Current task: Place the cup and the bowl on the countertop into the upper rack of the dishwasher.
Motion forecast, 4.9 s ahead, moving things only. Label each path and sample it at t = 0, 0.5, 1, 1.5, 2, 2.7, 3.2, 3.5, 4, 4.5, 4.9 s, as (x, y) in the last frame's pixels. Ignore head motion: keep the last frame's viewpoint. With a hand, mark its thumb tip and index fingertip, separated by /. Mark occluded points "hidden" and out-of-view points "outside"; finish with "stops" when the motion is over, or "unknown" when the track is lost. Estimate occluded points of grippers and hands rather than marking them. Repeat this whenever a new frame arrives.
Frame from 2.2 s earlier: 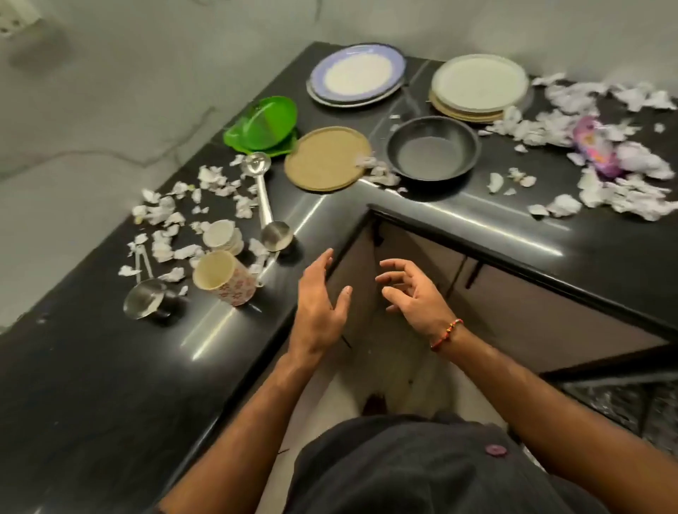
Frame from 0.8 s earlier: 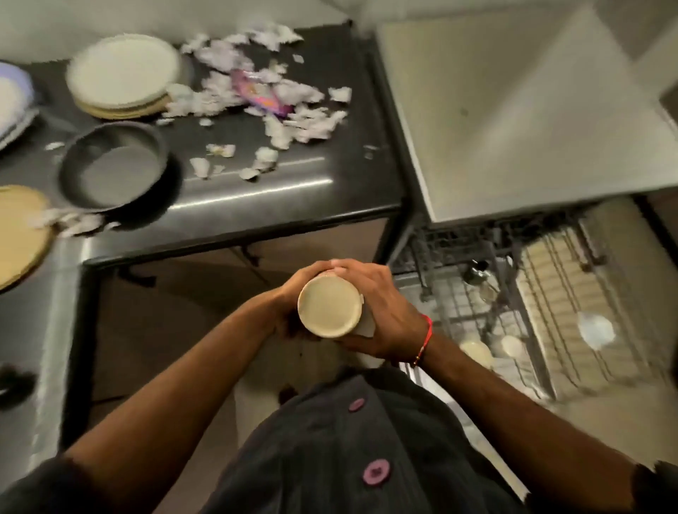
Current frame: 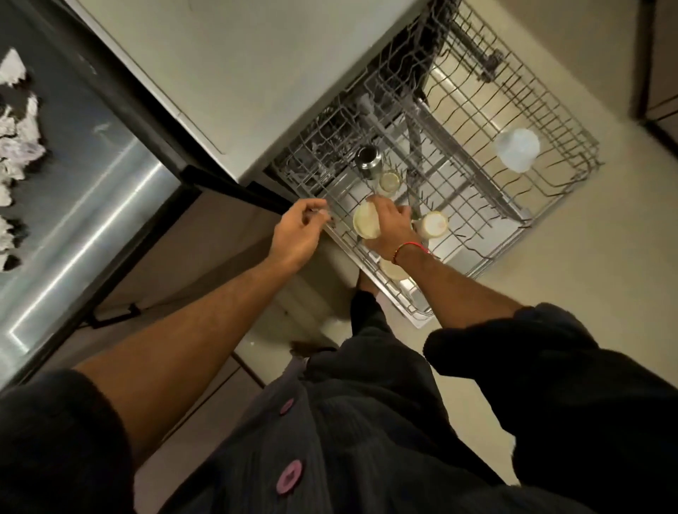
small steel measuring cup: outside outside outside outside outside outside outside (101, 319) (443, 160) (455, 129) (462, 125)
left hand: (323, 212)/(324, 206) (303, 233)/(313, 223) (182, 301)/(156, 273) outside outside outside outside (122, 381)/(120, 351) (405, 199)/(405, 168) (418, 168)/(420, 151) (409, 147)/(408, 133)
right hand: (366, 244)/(370, 202) (370, 251)/(362, 201) (213, 286)/(192, 269) outside outside outside outside (150, 343)/(134, 351) (446, 207)/(439, 201) (471, 152)/(464, 155) (476, 168)/(481, 162)

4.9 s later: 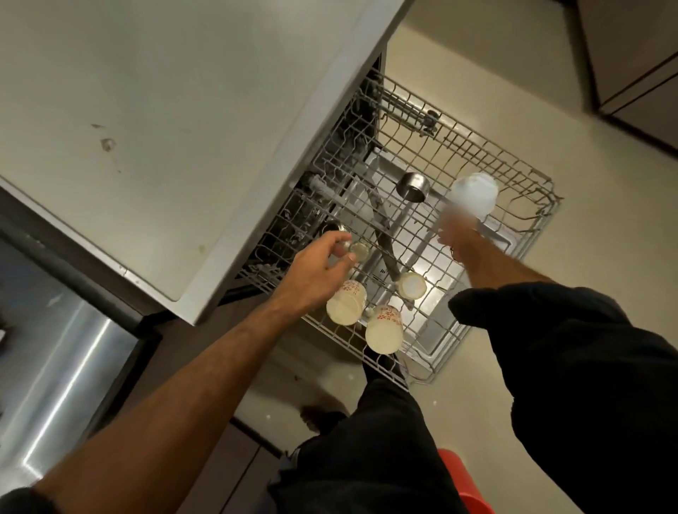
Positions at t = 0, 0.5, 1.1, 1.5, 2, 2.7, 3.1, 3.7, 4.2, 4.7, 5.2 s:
large steel measuring cup: outside outside outside outside outside outside outside outside outside outside (243, 302)
left hand: (354, 252)/(352, 233) (350, 269)/(350, 250) (378, 253)/(378, 240) (368, 258)/(369, 244) (304, 280)/(308, 257) outside outside outside outside outside (236, 308)/(236, 290)
right hand: (438, 224)/(442, 214) (433, 205)/(441, 192) (401, 202)/(412, 188) (403, 211)/(410, 181) (370, 219)/(363, 213) outside outside outside outside outside (314, 319)/(303, 329)

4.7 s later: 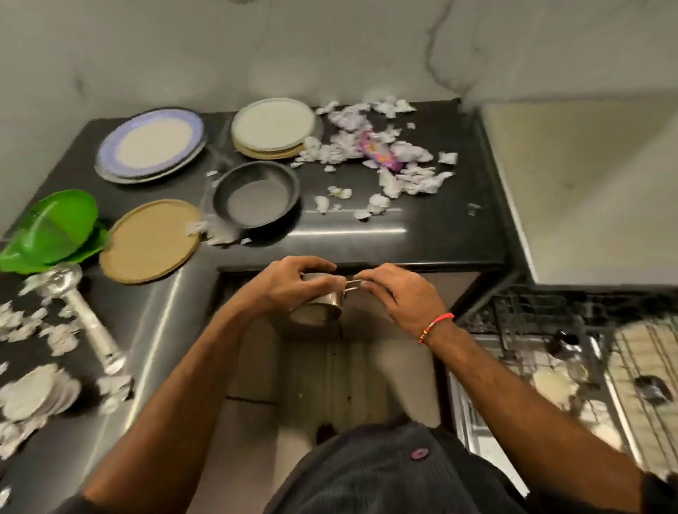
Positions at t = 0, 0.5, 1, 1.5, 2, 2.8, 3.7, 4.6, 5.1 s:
large steel measuring cup: (318, 301) (613, 302) outside (671, 317) (631, 316) (619, 321) (636, 323) stops
left hand: (357, 274)/(352, 268) (635, 300)/(601, 294) outside/(665, 338) outside (673, 341)/(658, 342) (659, 336)/(655, 328) (641, 343)/(635, 335) (480, 283)/(498, 262) (229, 306)/(222, 285)
right hand: (375, 284)/(368, 279) (634, 356)/(615, 353) outside (677, 363)/outside outside (651, 347)/(649, 337) (660, 364)/(668, 345) (515, 292)/(506, 280) (242, 301)/(231, 283)

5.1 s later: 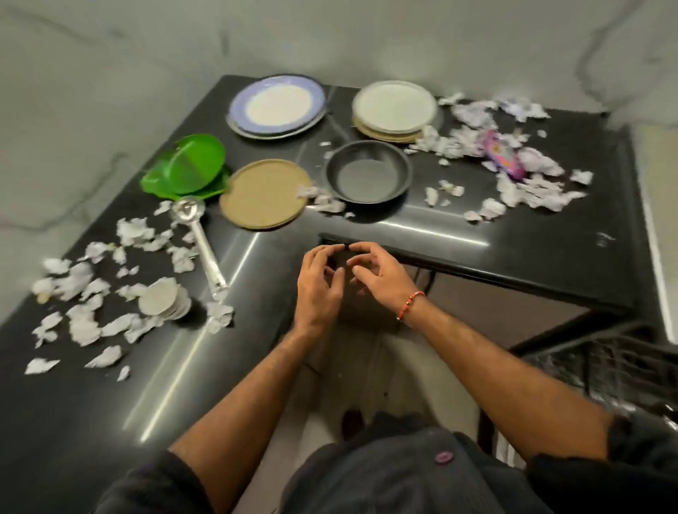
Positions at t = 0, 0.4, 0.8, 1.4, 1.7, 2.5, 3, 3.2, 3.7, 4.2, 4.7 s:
small white ceramic cup: (164, 300) (164, 300) (182, 281) (478, 331) (594, 392) outside outside stops
left hand: (342, 271)/(341, 249) (199, 303)/(149, 289) (205, 275)/(176, 268) (492, 298)/(473, 350) (624, 361)/(578, 417) outside outside outside outside (545, 304)/(548, 290) (386, 251)/(384, 237)
right hand: (356, 270)/(350, 250) (250, 299)/(239, 279) (268, 295)/(260, 266) (462, 346)/(488, 309) (585, 403)/(626, 389) outside (676, 509)/outside (674, 507)/outside outside (597, 314)/(587, 299) (426, 252)/(420, 223)

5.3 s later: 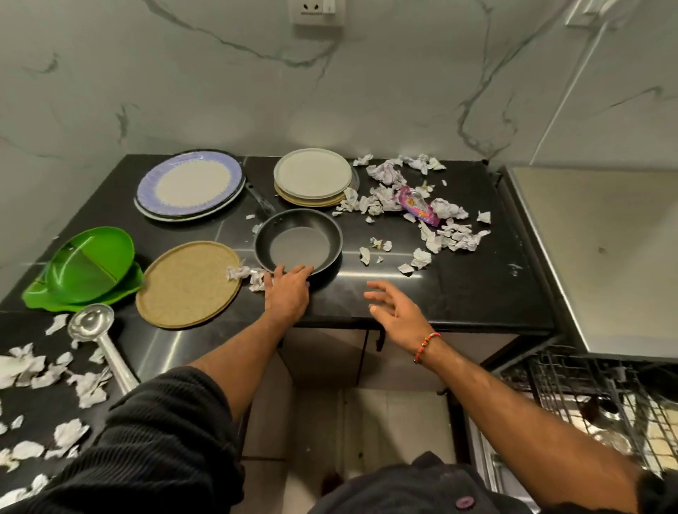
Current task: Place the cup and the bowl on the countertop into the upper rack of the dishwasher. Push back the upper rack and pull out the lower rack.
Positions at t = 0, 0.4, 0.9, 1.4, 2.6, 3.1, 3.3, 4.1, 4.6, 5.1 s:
upper wire dishwasher rack: (604, 419) (604, 419) (604, 419) (604, 419) (604, 419) (604, 419) (604, 419) (604, 419) (674, 382) (618, 342)
left hand: (307, 280)/(310, 263) (299, 296)/(289, 266) (210, 350)/(168, 342) (300, 328)/(269, 297) outside outside outside outside (625, 420)/(564, 401) (594, 361)/(534, 346)
right hand: (373, 310)/(368, 287) (352, 303)/(348, 280) (275, 330)/(266, 299) (333, 316)/(331, 284) outside outside outside outside (673, 411)/(667, 408) (637, 357)/(651, 365)

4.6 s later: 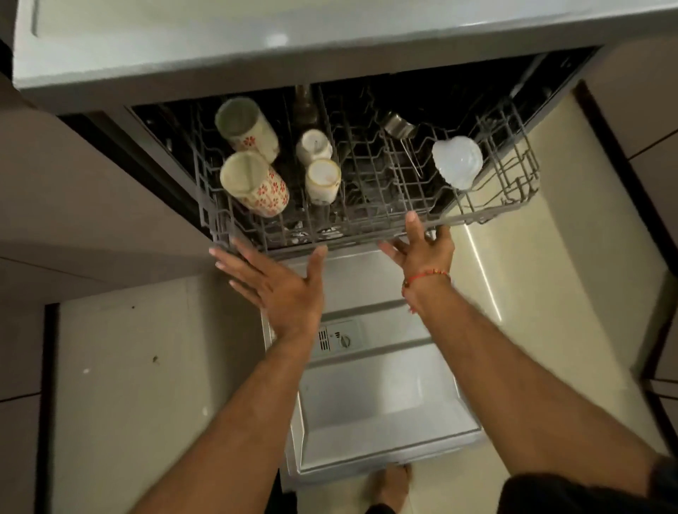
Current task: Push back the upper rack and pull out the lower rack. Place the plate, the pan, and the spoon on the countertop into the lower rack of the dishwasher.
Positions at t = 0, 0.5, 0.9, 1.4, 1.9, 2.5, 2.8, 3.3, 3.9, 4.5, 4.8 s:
upper wire dishwasher rack: (366, 154) (358, 128) (354, 121) (342, 113) stops
lower wire dishwasher rack: hidden (334, 209) (334, 209) (334, 209) (339, 206) (354, 250) (359, 282) (366, 328) (368, 342) stops
left hand: (326, 242)/(240, 236) (308, 162)/(224, 161) (292, 220)/(225, 202) (287, 223)/(289, 235) (305, 222)/(305, 222) (318, 312)/(313, 308) (327, 372)/(321, 366) (338, 440)/(323, 433) (304, 471)/(302, 471) unknown
right hand: (411, 212)/(416, 212) (378, 141)/(398, 151) (386, 159)/(414, 165) (385, 207)/(404, 218) (374, 211)/(383, 212) (395, 298)/(400, 295) (409, 353)/(424, 345) (423, 414)/(425, 408) (464, 443)/(456, 438) outside unknown

